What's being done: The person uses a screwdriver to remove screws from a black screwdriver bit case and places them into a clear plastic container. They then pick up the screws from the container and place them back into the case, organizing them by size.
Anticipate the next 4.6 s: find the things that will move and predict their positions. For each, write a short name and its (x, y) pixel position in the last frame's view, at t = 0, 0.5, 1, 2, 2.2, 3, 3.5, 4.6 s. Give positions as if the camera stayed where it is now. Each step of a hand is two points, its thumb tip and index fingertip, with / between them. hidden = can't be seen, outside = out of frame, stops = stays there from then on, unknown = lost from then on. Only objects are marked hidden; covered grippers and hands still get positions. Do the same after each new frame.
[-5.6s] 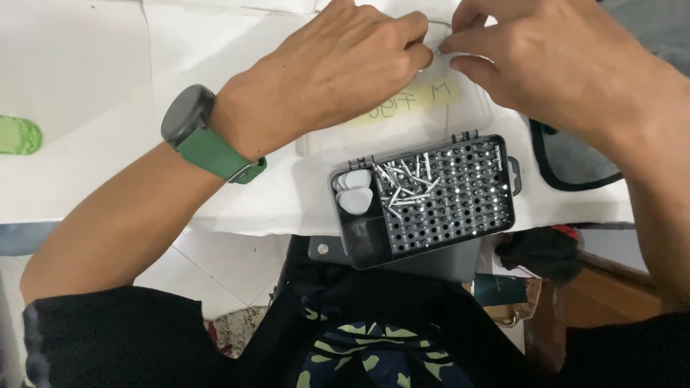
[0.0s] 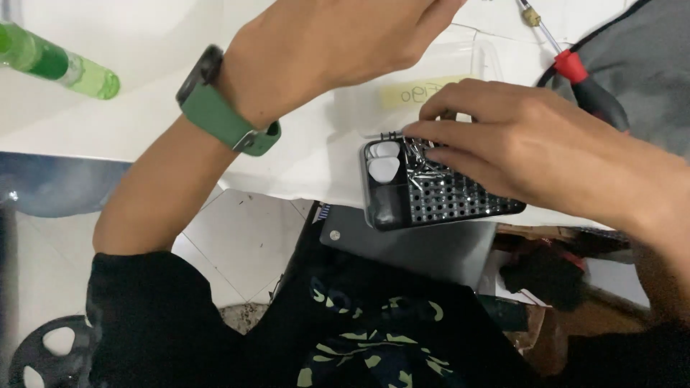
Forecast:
right hand: (435, 157)/(412, 129) (424, 153)/(424, 139) (419, 145)/(434, 142) (455, 167)/(441, 137) (450, 163)/(444, 148) (487, 100)/(484, 86) (462, 162)/(475, 154) (454, 151)/(485, 155)

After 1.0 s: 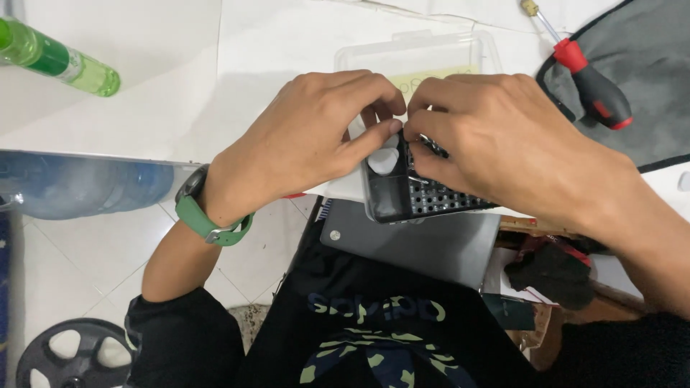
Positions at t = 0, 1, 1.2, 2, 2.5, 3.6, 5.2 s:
left hand: (395, 126)/(393, 115) (415, 145)/(402, 137) (413, 140)/(400, 130) (425, 138)/(403, 141) (412, 140)/(389, 164) (412, 140)/(401, 170) unknown
right hand: (414, 139)/(429, 135) (450, 160)/(436, 130) (445, 156)/(439, 141) (481, 93)/(478, 79) (457, 155)/(470, 146) (449, 143)/(481, 147) (465, 150)/(481, 141)

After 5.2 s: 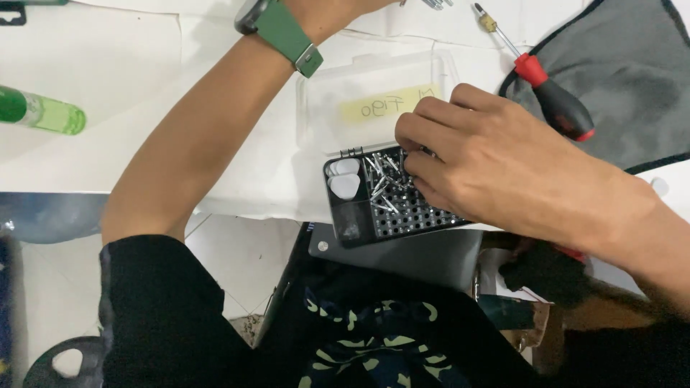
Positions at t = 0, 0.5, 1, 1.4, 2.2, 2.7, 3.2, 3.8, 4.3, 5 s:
right hand: (420, 175)/(435, 166) (409, 171)/(436, 174) (409, 183)/(423, 168) (422, 187)/(423, 166) (415, 198)/(414, 175) (420, 201)/(416, 174) (419, 203)/(420, 177) (417, 202)/(412, 175) (417, 204)/(410, 179) (409, 203)/(406, 177)

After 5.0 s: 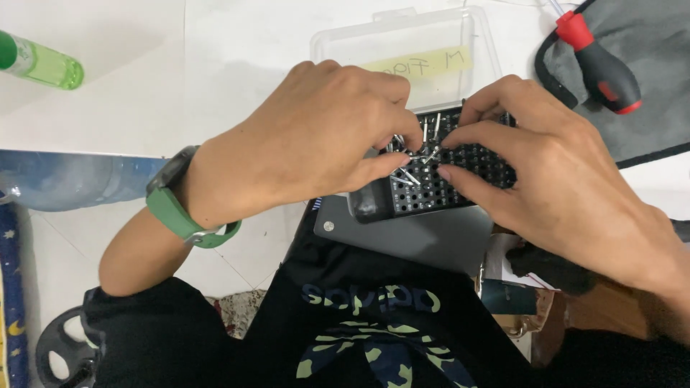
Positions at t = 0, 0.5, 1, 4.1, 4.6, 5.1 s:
left hand: (406, 160)/(405, 146) (388, 146)/(369, 166) (397, 145)/(368, 163) unknown
right hand: (449, 172)/(447, 143) (442, 144)/(464, 160) (434, 149)/(456, 142) (415, 195)/(434, 210) (539, 16)/outside (402, 177)/(403, 159)

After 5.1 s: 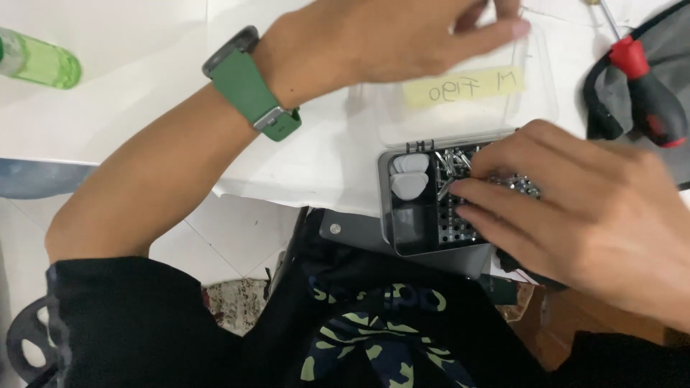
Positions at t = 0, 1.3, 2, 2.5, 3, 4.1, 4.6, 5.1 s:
black bit case with clear lid: (472, 192) (472, 192) (472, 192) (472, 192) (471, 184) (471, 170) (475, 162) (475, 162)
left hand: (521, 34)/(509, 23) (464, 100)/(467, 120) (511, 72)/(502, 84) (497, 53)/(479, 59) (493, 68)/(472, 78) (463, 74)/(468, 90) (489, 43)/(490, 50) (486, 101)/(471, 93)
right hand: (458, 205)/(460, 187) (469, 181)/(487, 190) unknown

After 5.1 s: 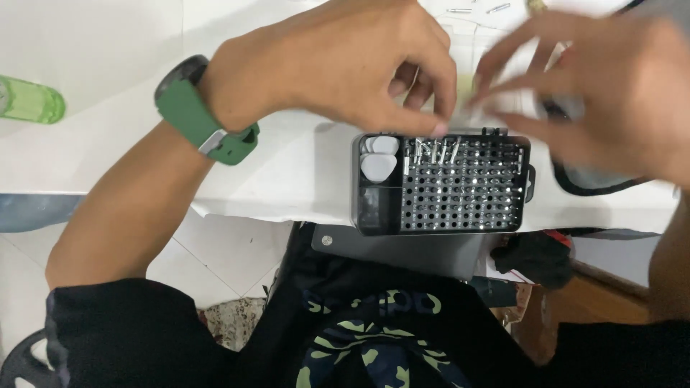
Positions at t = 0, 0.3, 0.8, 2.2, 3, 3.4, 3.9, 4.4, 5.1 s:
left hand: (442, 128)/(430, 120) (427, 149)/(421, 136) (427, 151)/(426, 139) (427, 135)/(434, 138) (443, 141)/(446, 143) (460, 144)/(451, 142) (450, 117)/(422, 127) (486, 107)/(462, 171) (461, 132)/(441, 172)
right hand: (483, 144)/(473, 125) (467, 155)/(476, 139) (459, 169)/(464, 134) (477, 153)/(476, 137) (544, 136)/(543, 107) (586, 78)/(600, 45) (589, 79)/(595, 44) (587, 83)/(591, 57) (590, 81)/(592, 59)

